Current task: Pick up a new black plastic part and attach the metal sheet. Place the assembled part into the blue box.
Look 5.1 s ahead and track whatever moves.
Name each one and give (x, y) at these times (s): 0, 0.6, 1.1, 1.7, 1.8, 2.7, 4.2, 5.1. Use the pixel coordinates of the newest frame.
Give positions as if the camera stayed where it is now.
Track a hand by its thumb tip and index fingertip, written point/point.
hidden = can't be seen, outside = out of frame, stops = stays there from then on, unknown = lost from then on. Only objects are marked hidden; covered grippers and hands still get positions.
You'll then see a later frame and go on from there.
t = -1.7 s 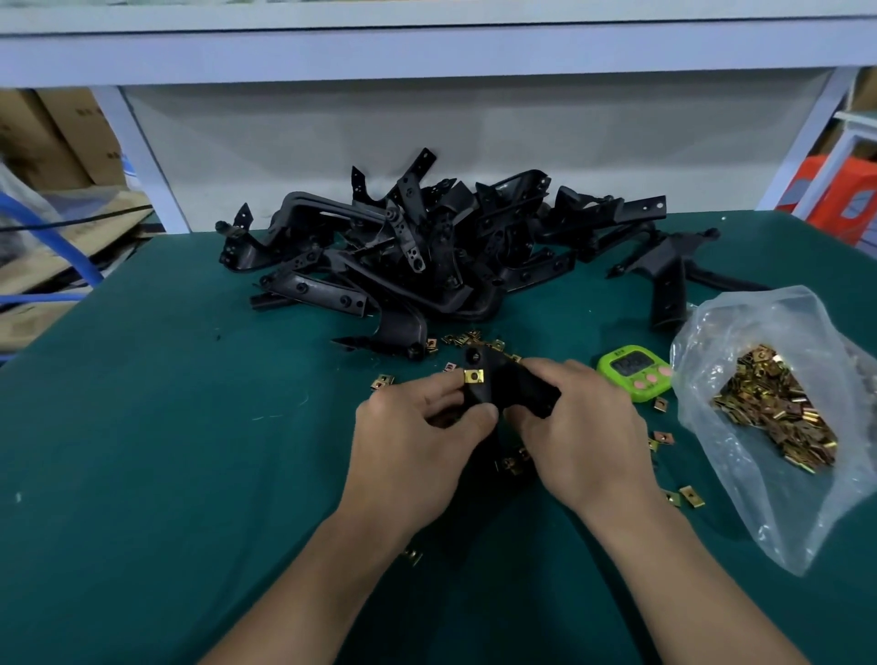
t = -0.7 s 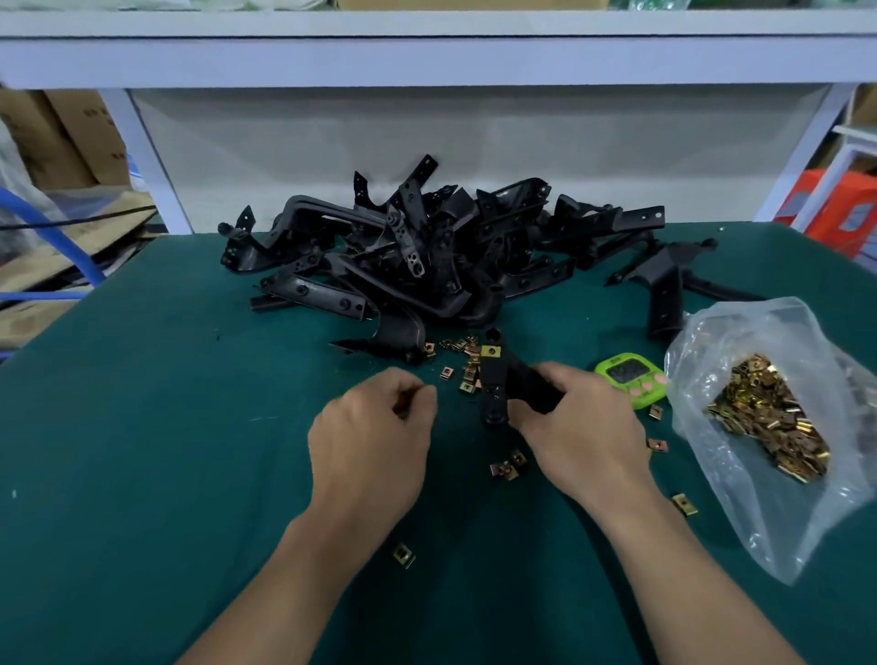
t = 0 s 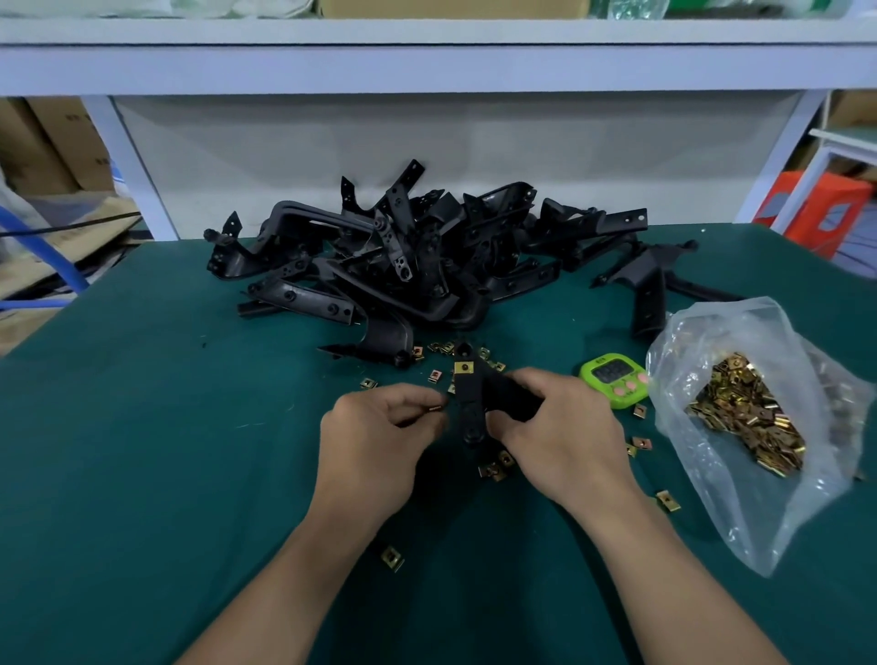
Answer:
black plastic bracket: (499, 392) (505, 388) (504, 389) (495, 395) (490, 399) (480, 389) hidden hidden
small brass clip: (465, 367) (471, 362) (469, 363) (461, 374) (455, 381) (444, 375) hidden hidden
small brass clip: (437, 407) (448, 404) (458, 402) (457, 420) (455, 427) hidden hidden hidden
left hand: (442, 416)/(446, 404) (429, 391)/(441, 400) (447, 407)/(457, 397) (452, 427)/(463, 403) (450, 430)/(454, 394) (465, 417)/(473, 394) unknown

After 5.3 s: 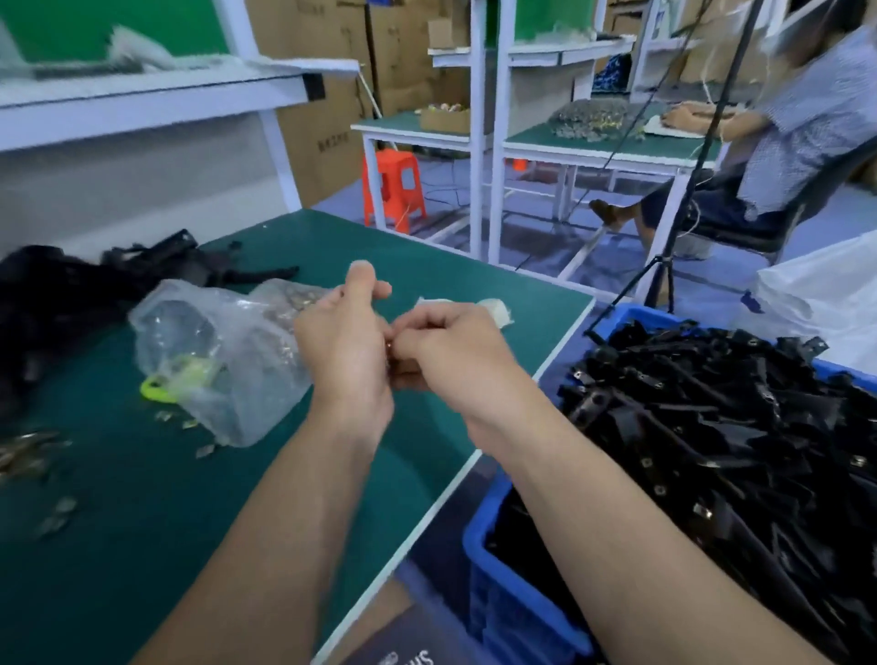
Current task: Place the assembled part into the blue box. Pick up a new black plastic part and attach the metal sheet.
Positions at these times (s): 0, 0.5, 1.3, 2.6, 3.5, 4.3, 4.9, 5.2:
black plastic bracket: hidden hidden outside outside (35, 382) (2, 415) outside outside
left hand: (373, 272)/(388, 297) outside (3, 478)/outside outside outside (13, 482)/outside outside outside
right hand: (398, 353)/(385, 355) (34, 438)/(22, 400) outside outside (23, 431)/(14, 392) (12, 466)/outside outside (9, 503)/(9, 478)

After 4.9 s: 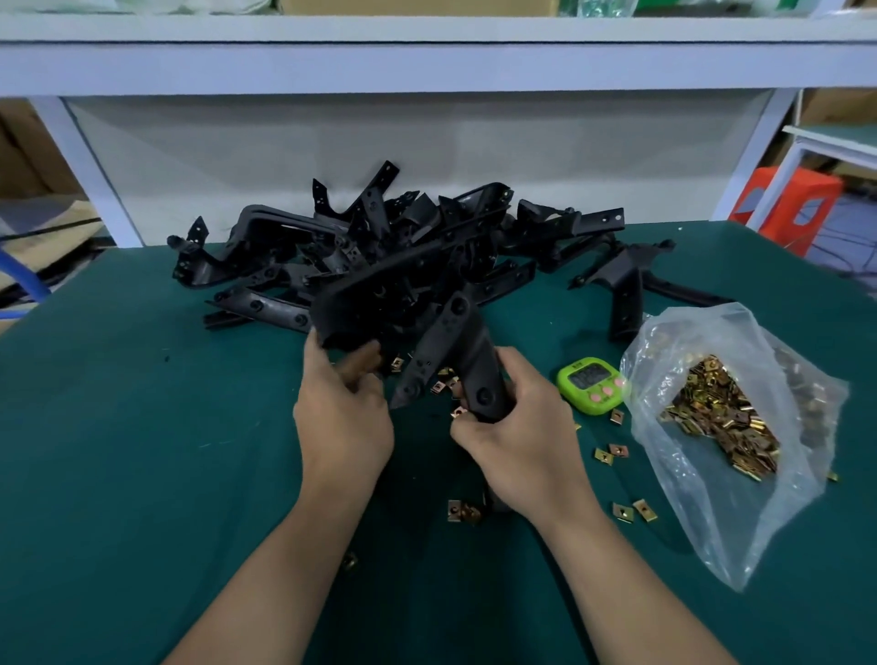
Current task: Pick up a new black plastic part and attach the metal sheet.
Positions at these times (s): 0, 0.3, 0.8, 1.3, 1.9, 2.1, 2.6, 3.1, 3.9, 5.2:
black plastic bracket: (474, 362) (455, 386) (533, 352) (540, 367) (503, 414) (499, 417) (504, 415) (508, 407) (505, 408) (500, 416)
black plastic bracket: (377, 291) (458, 348) stops
left hand: (365, 374)/(351, 326) (357, 392)/(315, 315) (464, 434)/(454, 386) (477, 452)/(482, 442) (427, 412)/(420, 375) (409, 412)/(408, 373) (378, 412)/(377, 412) (404, 390)/(414, 394) (396, 401)/(408, 405) (429, 388)/(448, 415)
right hand: (463, 419)/(470, 394) (457, 442)/(469, 420) (510, 390)/(526, 410) (504, 407)/(514, 411) (496, 429)/(498, 407) (494, 436)/(493, 413) (497, 437)/(493, 411) (505, 427)/(509, 408) (499, 426)/(506, 415) (504, 434)/(520, 419)

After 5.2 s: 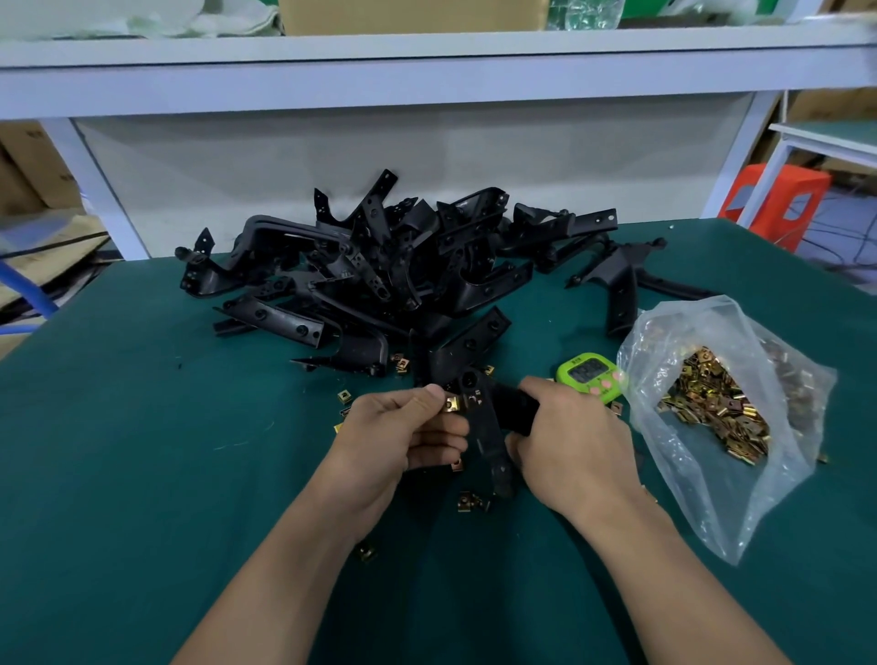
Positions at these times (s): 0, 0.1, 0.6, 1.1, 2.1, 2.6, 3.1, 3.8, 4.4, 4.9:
black plastic bracket: (504, 410) (505, 410) (501, 413) (496, 414) (508, 404) (513, 401) (518, 398) (519, 400) (497, 417) (503, 406)
small brass clip: (451, 403) (453, 405) (455, 405) (466, 401) (479, 380) (485, 374) (489, 369) (488, 381) (460, 408) (474, 376)
small copper-tinted clip: hidden hidden hidden hidden hidden (456, 420) (482, 413) (486, 433) (468, 456) (489, 421)
left hand: (437, 384)/(455, 410) (439, 386)/(457, 414) (447, 385)/(455, 430) (447, 380)/(455, 452) (468, 456)/(473, 445) (456, 423)/(462, 418) (469, 410)/(496, 396) (490, 433)/(480, 449) (462, 455)/(455, 475) (483, 402)/(483, 442)
right hand: (509, 427)/(523, 412) (508, 431)/(522, 415) (505, 434)/(517, 418) (503, 437)/(516, 420) (508, 423)/(514, 407) (511, 422)/(516, 407) (517, 417)/(514, 393) (513, 420)/(525, 405) (503, 431)/(520, 428) (508, 424)/(516, 419)

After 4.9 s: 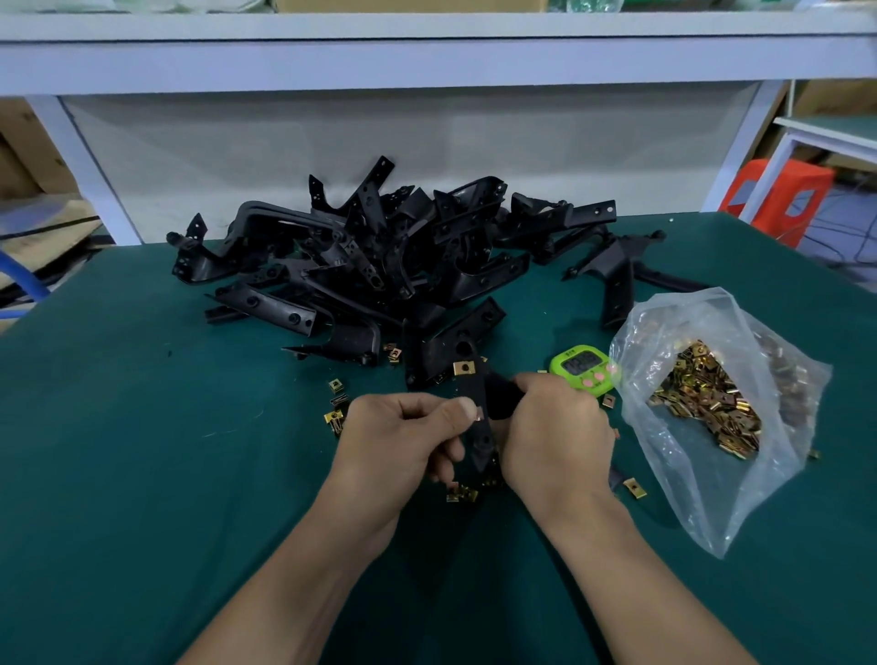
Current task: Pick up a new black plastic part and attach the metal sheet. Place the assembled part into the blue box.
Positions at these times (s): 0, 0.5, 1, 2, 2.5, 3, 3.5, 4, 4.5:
black plastic bracket: (493, 398) (505, 388) (483, 365) outside hidden hidden hidden hidden hidden
black plastic bracket: (456, 336) (456, 336) (456, 336) (456, 336) (456, 336) (456, 336) (456, 336) (454, 349) (448, 311)
small brass clip: (465, 367) (477, 360) (449, 345) outside hidden hidden hidden hidden hidden
left hand: (473, 393)/(471, 434) (479, 413)/(478, 434) (446, 386)/(455, 396) outside unknown
right hand: (499, 416)/(507, 411) (516, 407)/(511, 397) (483, 396)/(491, 382) outside unknown

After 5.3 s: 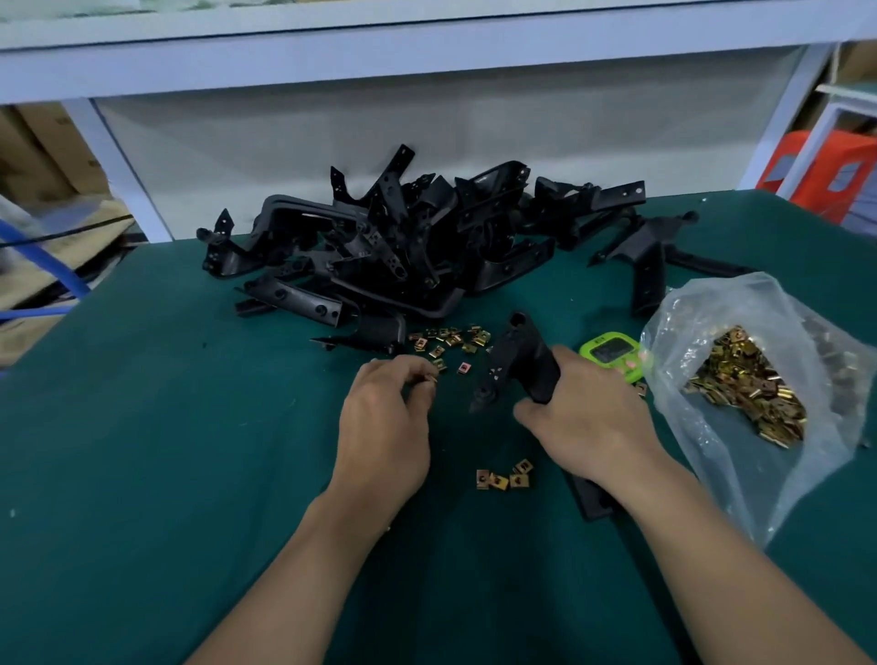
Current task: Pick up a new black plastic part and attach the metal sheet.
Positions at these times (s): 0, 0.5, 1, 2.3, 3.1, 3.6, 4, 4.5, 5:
black plastic bracket: (534, 367) (516, 379) (507, 354) (507, 354) (507, 354) (507, 354) (507, 354) (519, 372) (510, 379)
small brass clip: hidden (420, 366) (458, 389) hidden hidden (472, 393) (466, 394) (446, 383) (441, 378)
left hand: (421, 379)/(438, 369) (412, 378)/(425, 376) (453, 397)/(451, 341) (474, 426)/(475, 419) (415, 397)/(404, 409) (465, 407)/(478, 407) (464, 397)/(471, 409) (446, 392)/(442, 373) (447, 383)/(442, 366)
right hand: (518, 397)/(544, 387) (506, 394)/(531, 352) (470, 406)/(449, 380) (474, 423)/(456, 419) (468, 465)/(480, 461) (480, 403)/(468, 392) (477, 391)/(463, 397) (543, 372)/(548, 361) (548, 367)/(546, 353)

